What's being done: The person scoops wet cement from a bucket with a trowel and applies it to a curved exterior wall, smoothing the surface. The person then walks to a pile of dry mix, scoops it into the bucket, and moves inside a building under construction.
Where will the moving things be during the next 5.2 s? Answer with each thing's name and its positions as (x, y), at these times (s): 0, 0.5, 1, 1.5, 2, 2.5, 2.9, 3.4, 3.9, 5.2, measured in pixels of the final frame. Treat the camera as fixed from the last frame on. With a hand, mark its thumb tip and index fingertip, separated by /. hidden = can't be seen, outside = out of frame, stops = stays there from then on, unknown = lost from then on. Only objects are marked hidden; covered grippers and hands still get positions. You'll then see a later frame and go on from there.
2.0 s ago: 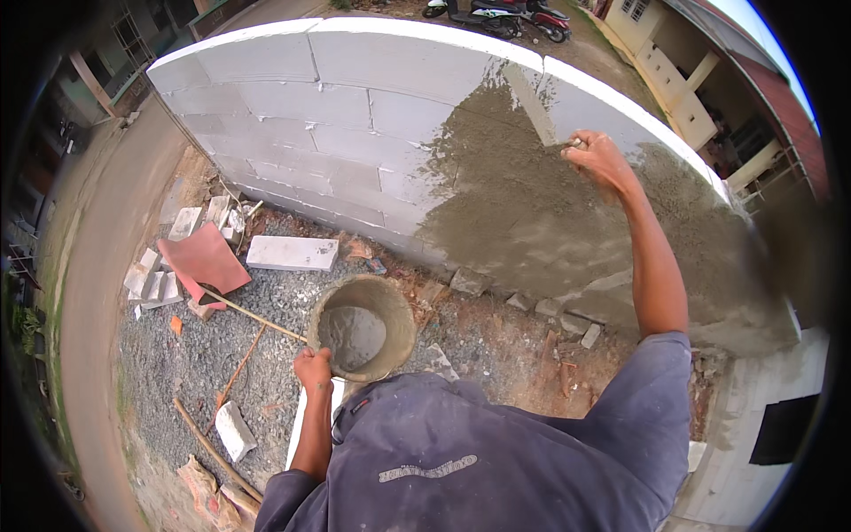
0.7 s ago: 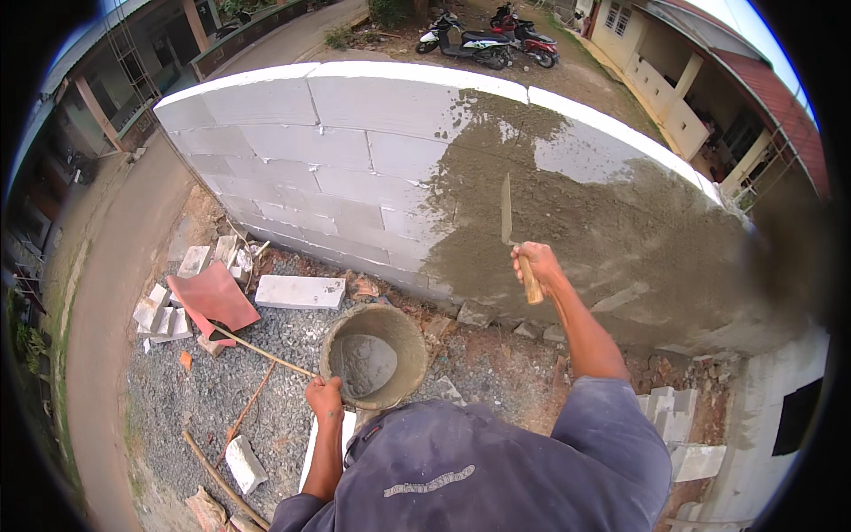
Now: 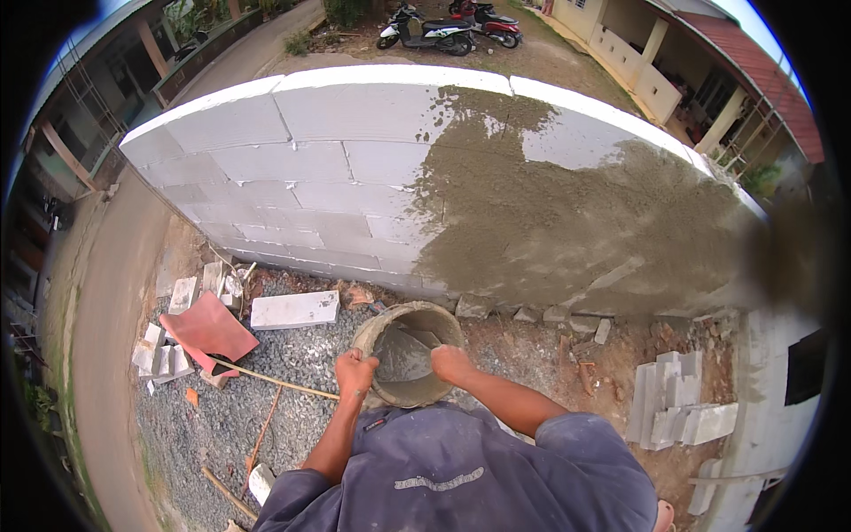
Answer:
cement-coated bucket: (408, 354) (360, 311) (340, 282) (309, 289) (319, 289) (350, 296) (342, 286) (309, 279) (309, 283) (310, 273)
trowel with wooden handle: (420, 348) (372, 340) (411, 286) (650, 345) (346, 276) (356, 323) (362, 304) (631, 324) (366, 254) (579, 277)
left hand: (371, 361)/(356, 368) (323, 312)/(306, 312) (298, 279)/(286, 276) (269, 291)/(254, 288) (283, 290)/(268, 288) (316, 285)/(302, 279) (306, 276)/(293, 271) (268, 280)/(259, 274) (272, 284)/(257, 281) (274, 273)/(262, 271)
right hand: (437, 364)/(441, 363) (384, 359)/(390, 365) (399, 306)/(393, 297) (639, 303)/(647, 321) (342, 315)/(358, 302) (342, 336)/(344, 337) (354, 323)/(351, 320) (604, 295)/(622, 301) (352, 294)/(371, 285) (535, 256)/(558, 257)

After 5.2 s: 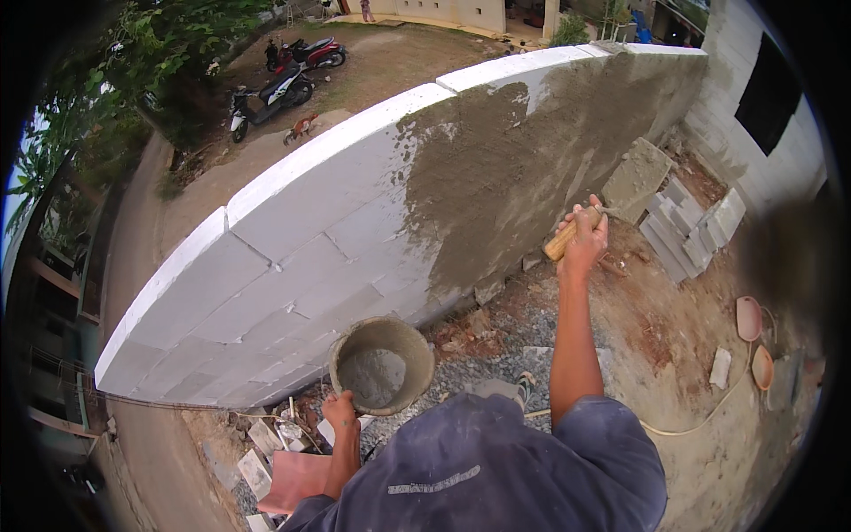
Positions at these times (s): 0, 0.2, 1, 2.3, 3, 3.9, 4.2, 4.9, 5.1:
cement-coated bucket: (380, 366) (379, 370) (427, 361) (388, 369) (445, 357) (386, 354) (381, 368) (441, 343) (461, 339)
trowel with wooden handle: (614, 199) (568, 190) (441, 380) (457, 205) (456, 377) (630, 174) (681, 161) (459, 333) (466, 361)
left hand: (350, 392)/(339, 399) (349, 399)/(338, 406) (392, 377)/(375, 384) (357, 400)/(345, 407) (410, 368)/(394, 376) (353, 382)/(341, 390) (349, 400)/(342, 402) (408, 362)/(392, 371) (425, 347)/(410, 355)
right hand: (578, 208)/(587, 197) (525, 192)/(543, 196) (447, 396)/(451, 397) (462, 248)/(470, 231) (464, 387)/(471, 391) (622, 195)/(613, 182) (648, 141)/(659, 154) (468, 363)/(470, 356) (479, 380)/(478, 379)

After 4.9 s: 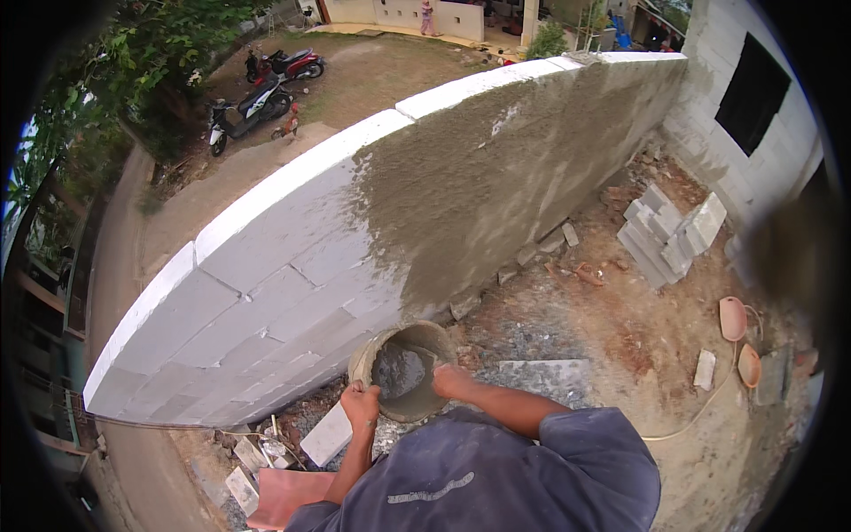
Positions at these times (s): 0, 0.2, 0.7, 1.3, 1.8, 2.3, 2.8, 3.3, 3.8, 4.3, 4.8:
cement-coated bucket: (404, 371) (424, 366) (411, 352) (343, 391) (375, 383) (404, 362) (383, 358) (349, 387) (366, 392) (387, 374) (397, 389)
trowel with wooden handle: (425, 356) (435, 383) (445, 357) (663, 211) (402, 354) (420, 381) (432, 351) (649, 225) (397, 330) (415, 389) (448, 368)
left hand: (373, 390)/(359, 399) (390, 375)/(374, 383) (370, 374)/(354, 381) (315, 421)/(306, 427) (346, 409)/(336, 419) (378, 374)/(365, 385) (345, 386)/(331, 391) (318, 415)/(310, 418) (341, 420)/(332, 431) (371, 390)/(361, 403) (404, 400)/(397, 403)
right hand: (435, 386)/(438, 378) (447, 402)/(447, 400) (460, 372)/(445, 374) (638, 196)/(647, 203) (429, 380)/(430, 360) (428, 390)/(429, 390) (447, 367)/(431, 368) (623, 217)/(632, 218) (413, 369)/(416, 350) (430, 396)/(425, 390) (461, 385)/(461, 371)

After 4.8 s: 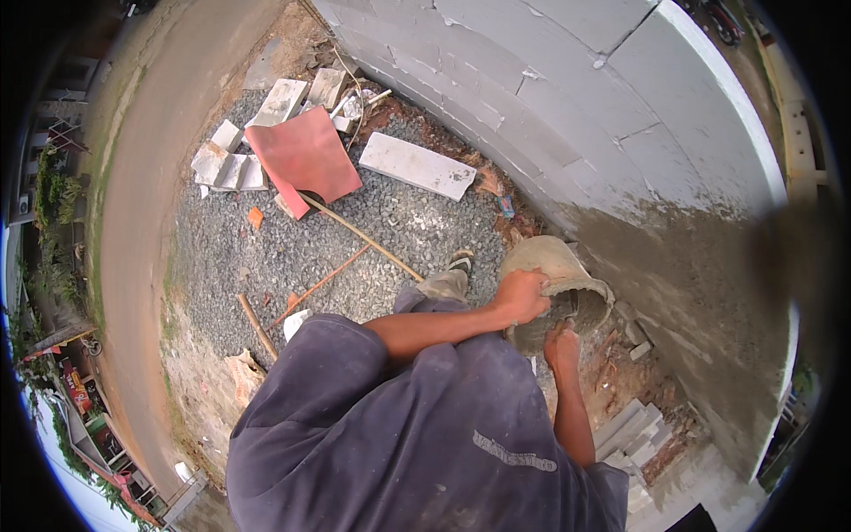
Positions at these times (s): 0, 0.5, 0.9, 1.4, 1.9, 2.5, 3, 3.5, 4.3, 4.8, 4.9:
cement-coated bucket: (556, 290) (560, 270) (553, 268) (527, 192) (457, 138) (463, 153) (502, 193) (501, 197) (478, 135) (470, 134) (477, 141)
trowel with wooden handle: (564, 314) (547, 308) (534, 271) (568, 249) (648, 458) (473, 181) (511, 203) (476, 193) (637, 438) (563, 183) (519, 182)
left hand: (544, 302)/(537, 293) (546, 292)/(542, 279) (517, 238)/(502, 230) (492, 162)/(481, 147) (419, 114)/(413, 107) (431, 123)/(418, 110) (486, 154)/(476, 137) (488, 158)/(477, 144) (444, 106)/(433, 93) (438, 108)/(425, 97) (446, 113)/(431, 101)
right hand: (550, 334)/(561, 327) (538, 314)/(543, 310) (521, 301)/(518, 286) (549, 259)/(550, 241) (670, 416)/(664, 429) (450, 206)/(468, 207) (496, 219)/(499, 221) (466, 202)/(461, 193) (641, 409)/(647, 417) (524, 186)/(548, 196) (489, 200)/(513, 204)

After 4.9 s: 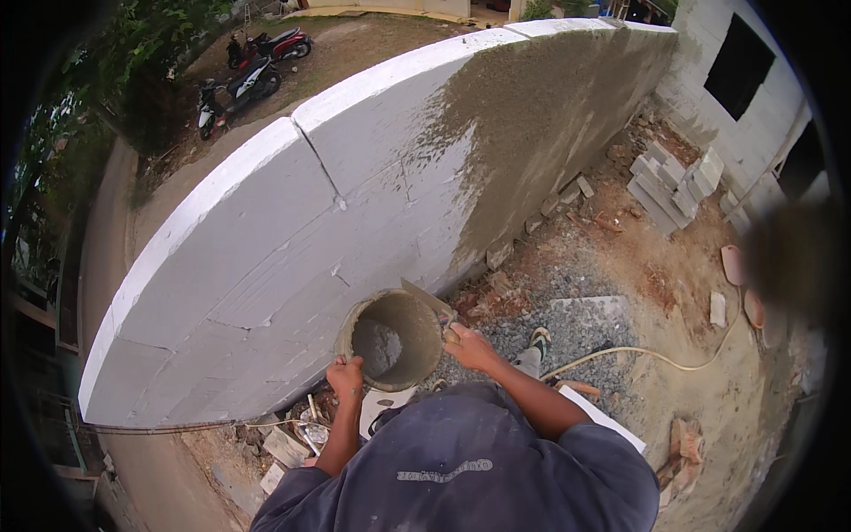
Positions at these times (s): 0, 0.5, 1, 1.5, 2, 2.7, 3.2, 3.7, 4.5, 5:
cement-coated bucket: (390, 339) (435, 318) (434, 318) (443, 311) (407, 312) (360, 348) (391, 333) (431, 304) (392, 316) (355, 360)
trowel with wooden handle: (436, 310) (435, 316) (453, 318) (442, 337) (448, 319) (632, 213) (425, 332) (459, 307) (459, 312) (613, 246)
left hand: (357, 359)/(342, 369) (397, 330)/(384, 339) (400, 326)/(390, 316) (416, 317)/(410, 300) (370, 327)/(356, 332) (328, 366)/(320, 369) (355, 345)/(344, 355) (412, 310)/(399, 288) (358, 326)/(346, 334) (318, 355)/(322, 372)
right hand: (449, 340)/(454, 319) (449, 334)/(448, 316) (469, 343)/(472, 326) (442, 346)/(438, 348) (462, 338)/(446, 338) (592, 196)/(608, 211) (447, 361)/(449, 342) (459, 332)/(463, 315) (471, 333)/(460, 329) (582, 242)/(596, 250)

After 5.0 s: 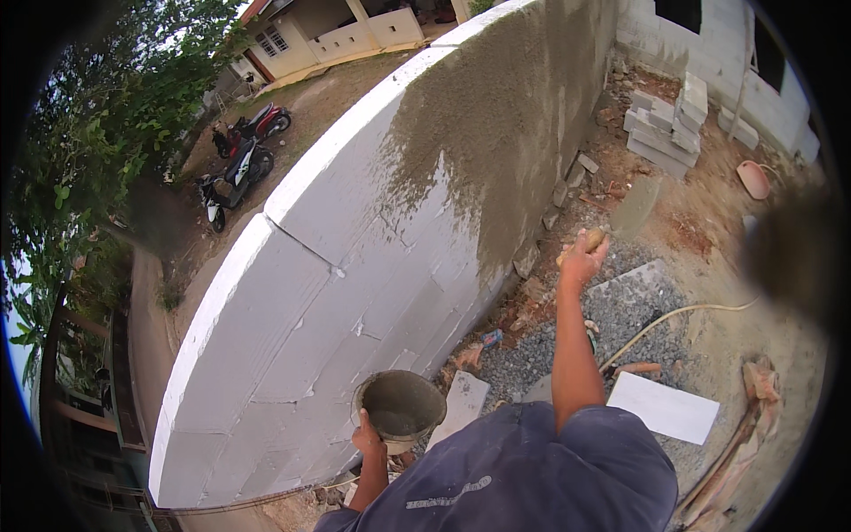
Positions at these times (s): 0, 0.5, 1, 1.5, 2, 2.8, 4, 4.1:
cement-coated bucket: (400, 407) (420, 384) (452, 332) (460, 338) (456, 325) (449, 316) (452, 334) (451, 335)
trowel with wooden handle: (617, 222) (433, 307) (462, 366) (471, 318) (477, 331) (484, 319) (471, 341) (467, 335)
left hand: (364, 410)/(371, 424) (390, 398)/(387, 405) (431, 344)/(417, 326) (433, 344)/(420, 324) (430, 333)/(416, 312) (413, 325)/(403, 313) (424, 339)/(417, 327) (423, 340)/(416, 331)
right hand: (583, 231)/(602, 232) (445, 353)/(450, 324) (478, 376)/(471, 360) (494, 339)/(484, 317) (499, 350)/(488, 325) (499, 361)/(506, 334) (498, 361)/(487, 341) (498, 355)/(487, 334)

